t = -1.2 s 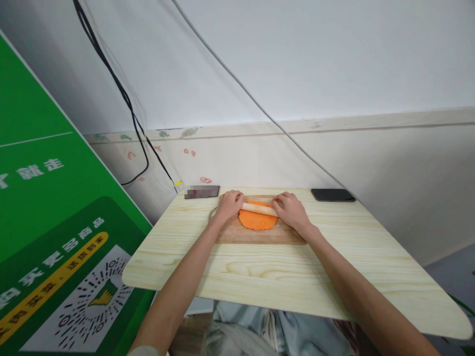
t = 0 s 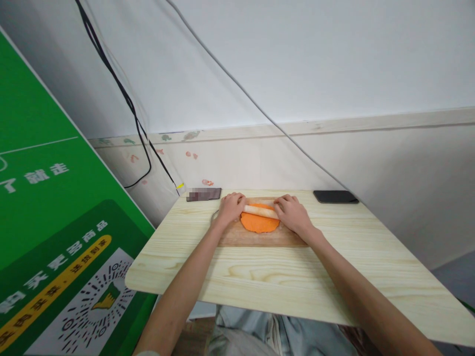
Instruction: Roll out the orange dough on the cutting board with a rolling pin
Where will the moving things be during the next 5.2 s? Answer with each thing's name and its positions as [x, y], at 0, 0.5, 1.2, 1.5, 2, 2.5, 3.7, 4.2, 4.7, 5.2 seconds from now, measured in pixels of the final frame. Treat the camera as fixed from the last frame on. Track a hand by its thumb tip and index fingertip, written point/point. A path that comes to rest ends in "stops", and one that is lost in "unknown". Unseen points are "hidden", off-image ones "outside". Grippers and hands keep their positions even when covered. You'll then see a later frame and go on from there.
right hand: [276, 203]/[273, 204] [278, 202]/[273, 204] [284, 196]/[275, 192] [288, 193]/[278, 188] [282, 198]/[276, 195] [280, 201]/[275, 198] [280, 204]/[276, 201] [279, 203]/[275, 203] stops

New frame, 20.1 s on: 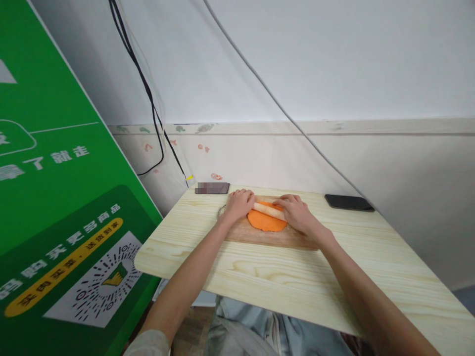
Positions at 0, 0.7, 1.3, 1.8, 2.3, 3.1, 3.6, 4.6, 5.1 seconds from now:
right hand: [284, 208]/[273, 205] [267, 214]/[270, 205] stops

